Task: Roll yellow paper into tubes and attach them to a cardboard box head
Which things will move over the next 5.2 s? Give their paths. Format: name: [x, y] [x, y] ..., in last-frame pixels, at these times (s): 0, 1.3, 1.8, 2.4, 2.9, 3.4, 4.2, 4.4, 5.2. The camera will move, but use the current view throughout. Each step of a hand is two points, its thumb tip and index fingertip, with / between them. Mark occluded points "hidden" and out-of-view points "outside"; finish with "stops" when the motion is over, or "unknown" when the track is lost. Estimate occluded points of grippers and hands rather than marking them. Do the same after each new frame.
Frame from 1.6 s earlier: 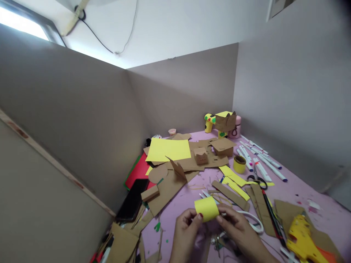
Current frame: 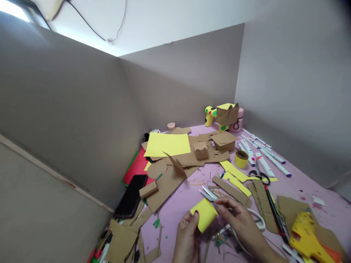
yellow paper tube: [203, 215] [207, 215] [209, 215] [211, 217] [222, 205] [217, 210] [215, 207] [215, 207] [210, 210]
rolled brown cardboard tube: [148, 190] [148, 190] [148, 190] [150, 186] [201, 224] [202, 225] [200, 218] [201, 218] [180, 213]
right hand: [218, 206]/[215, 206] [216, 217]/[211, 223] [218, 212]/[213, 219] [221, 209]/[217, 213] [233, 201]/[230, 202] [229, 207]/[225, 215] [226, 209]/[220, 213] [225, 209]/[219, 211] [220, 215]/[218, 223]

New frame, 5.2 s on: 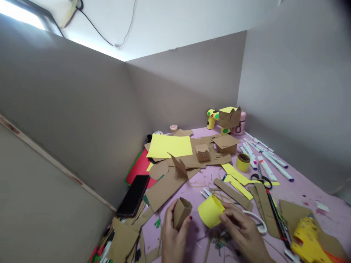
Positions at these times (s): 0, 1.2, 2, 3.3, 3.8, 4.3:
yellow paper tube: [211, 211] hidden [188, 205] [184, 200] [194, 210] [199, 209]
rolled brown cardboard tube: [182, 213] [194, 230] [184, 193] [183, 196] [199, 213] [204, 211]
right hand: [221, 216]/[219, 224] [205, 234]/[199, 212] [194, 196]/[190, 184] [201, 216]/[195, 207] [202, 214]/[199, 199] [208, 212]/[205, 203]

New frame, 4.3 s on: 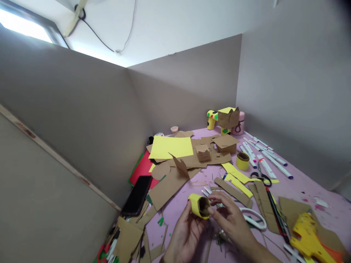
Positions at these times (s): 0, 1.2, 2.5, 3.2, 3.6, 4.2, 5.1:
yellow paper tube: [200, 206] [189, 195] [189, 201] [184, 194] [184, 194] [191, 190] [199, 178]
rolled brown cardboard tube: [204, 207] [189, 191] [185, 194] [184, 190] [184, 190] [190, 187] [199, 172]
right hand: [208, 208]/[206, 200] [194, 201]/[185, 195] [200, 204]/[195, 190] [239, 158]/[238, 154] [237, 159]/[238, 156] [239, 156]/[236, 155] [205, 179]/[201, 181]

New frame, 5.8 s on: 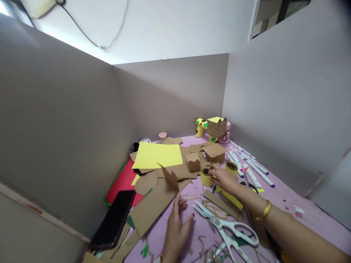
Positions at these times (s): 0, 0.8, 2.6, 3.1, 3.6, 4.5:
large yellow paper sheet: [158, 155] [158, 155] hidden [136, 149] hidden outside

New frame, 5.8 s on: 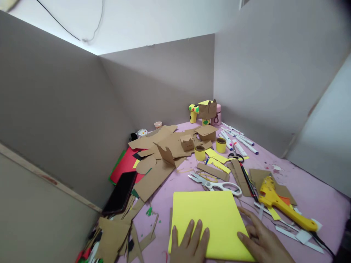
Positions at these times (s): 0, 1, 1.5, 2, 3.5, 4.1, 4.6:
large yellow paper sheet: [207, 223] [204, 231] [199, 246] [196, 240] [186, 229] [160, 234] [105, 246]
white scissors: [215, 186] [215, 186] [215, 186] [215, 186] [215, 186] [215, 186] [220, 190]
right hand: [236, 232]/[232, 207] [224, 226]/[229, 231] outside outside [226, 208]/[215, 196] [242, 242]/[219, 226] [194, 222]/[183, 205]

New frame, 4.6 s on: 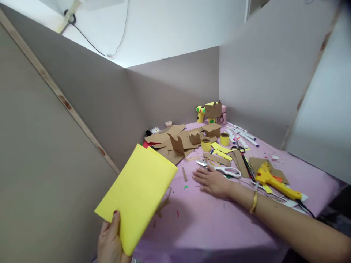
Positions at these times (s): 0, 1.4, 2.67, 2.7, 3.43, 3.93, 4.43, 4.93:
large yellow paper sheet: [137, 194] [199, 191] [202, 188] [202, 188] [204, 189] [207, 184] [210, 189] [213, 194]
white scissors: [222, 170] [228, 161] stops
left hand: [122, 213]/[121, 210] [174, 186]/[174, 185] [188, 180]/[189, 188] [188, 180]/[189, 188] [188, 180]/[191, 184] [189, 180]/[186, 188] unknown
right hand: [199, 190]/[191, 180] [218, 180]/[215, 175] [223, 168]/[215, 171] [223, 167]/[215, 171] [220, 166]/[221, 172] [219, 165]/[219, 172] [238, 164]/[234, 152] [223, 194]/[211, 185]

